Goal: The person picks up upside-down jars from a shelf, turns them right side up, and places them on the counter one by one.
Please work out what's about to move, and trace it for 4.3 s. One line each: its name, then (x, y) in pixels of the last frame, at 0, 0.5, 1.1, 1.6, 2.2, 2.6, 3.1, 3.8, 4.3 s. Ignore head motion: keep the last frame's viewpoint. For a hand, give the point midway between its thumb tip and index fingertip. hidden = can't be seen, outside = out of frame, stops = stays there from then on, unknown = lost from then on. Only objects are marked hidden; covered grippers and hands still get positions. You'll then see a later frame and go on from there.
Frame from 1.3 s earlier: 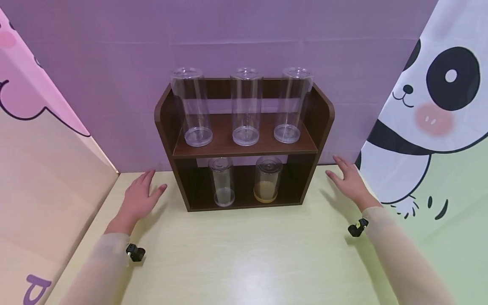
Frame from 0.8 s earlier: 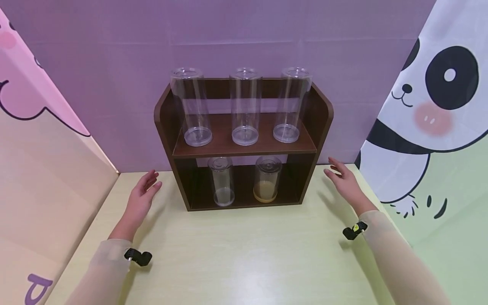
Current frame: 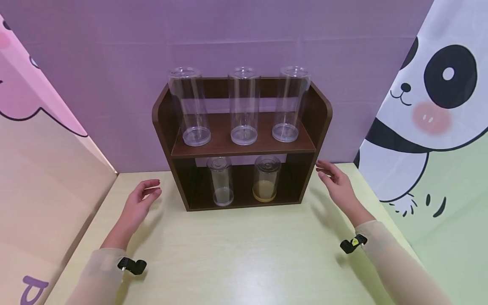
clear plastic jar with translucent lid: (221, 181) (221, 181) (221, 181) (221, 181) (221, 181) (221, 181) (222, 181) (232, 202) (239, 210)
left hand: (156, 184) (155, 190) (170, 204) (202, 202) (212, 189) (214, 188) (215, 190) (225, 212) (230, 220)
right hand: (310, 166) (299, 169) (298, 170) (298, 170) (298, 170) (298, 169) (298, 170) (298, 170) (295, 176)

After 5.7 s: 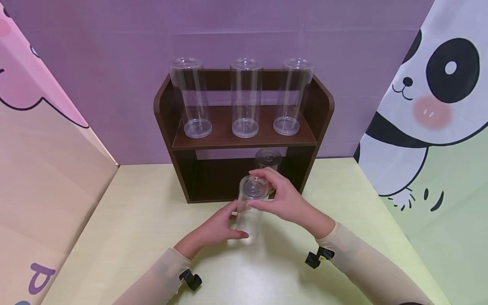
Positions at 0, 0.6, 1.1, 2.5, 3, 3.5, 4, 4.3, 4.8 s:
clear plastic jar with translucent lid: (251, 208) (251, 202) (247, 198) (245, 201) (245, 201) (244, 200) (241, 202) (238, 201) (237, 200)
left hand: (243, 218) (227, 212) (217, 202) (235, 178) (239, 178) (238, 179) (235, 179) (233, 179) (230, 179)
right hand: (242, 188) (259, 190) (266, 194) (242, 214) (241, 215) (242, 214) (267, 191) (287, 179) (303, 167)

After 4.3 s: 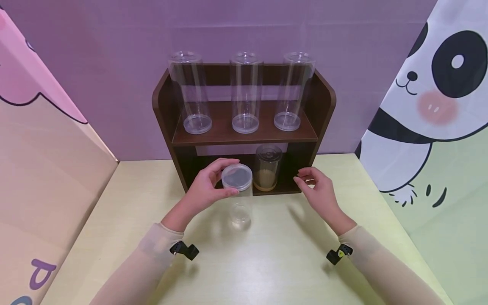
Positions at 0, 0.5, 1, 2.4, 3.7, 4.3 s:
clear plastic jar with translucent lid: (239, 197) (237, 197) (236, 196) (191, 193) stops
left hand: (233, 176) (230, 176) (229, 176) (182, 176) stops
right hand: (288, 176) (304, 163) (300, 156) stops

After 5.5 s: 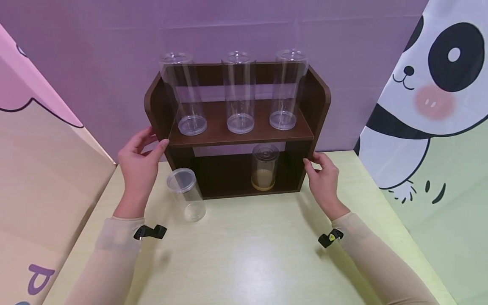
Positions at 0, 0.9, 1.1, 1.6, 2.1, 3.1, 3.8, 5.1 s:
clear jar with tan lid: (264, 167) (264, 167) (264, 167) (264, 167) (264, 167) (265, 170) (259, 183) (252, 192)
left hand: (158, 133) (159, 134) (159, 134) (159, 134) (159, 134) (159, 134) (159, 134) (241, 178)
right hand: (297, 157) (301, 161) (289, 173) (267, 178) (262, 176) (259, 181) (254, 195) (250, 202)

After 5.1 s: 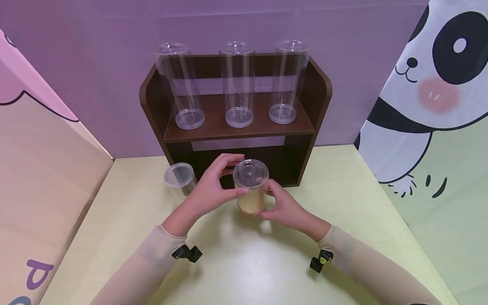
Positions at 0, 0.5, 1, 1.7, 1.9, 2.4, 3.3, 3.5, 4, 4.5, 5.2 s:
left hand: (240, 174) (240, 175) (230, 176) (224, 187) (224, 191) (223, 190) (229, 196) (232, 199) (242, 206) (217, 181) (153, 132)
right hand: (248, 197) (250, 198) (260, 193) (270, 183) (270, 180) (269, 180) (266, 171) (260, 171) (246, 176) stops

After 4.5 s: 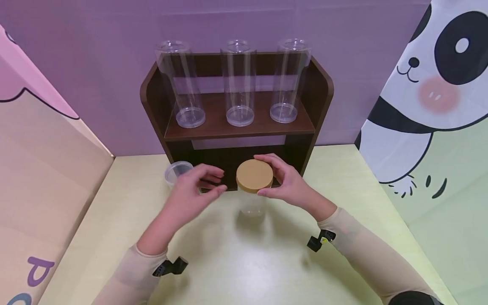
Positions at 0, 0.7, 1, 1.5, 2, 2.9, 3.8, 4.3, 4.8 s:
clear jar with tan lid: (253, 190) (253, 190) (252, 191) (245, 188) (229, 186) (216, 188) stops
left hand: (218, 180) (154, 131) stops
right hand: (248, 175) (248, 174) (247, 174) (240, 173) (223, 171) (209, 174) (207, 178) (210, 177) (252, 146)

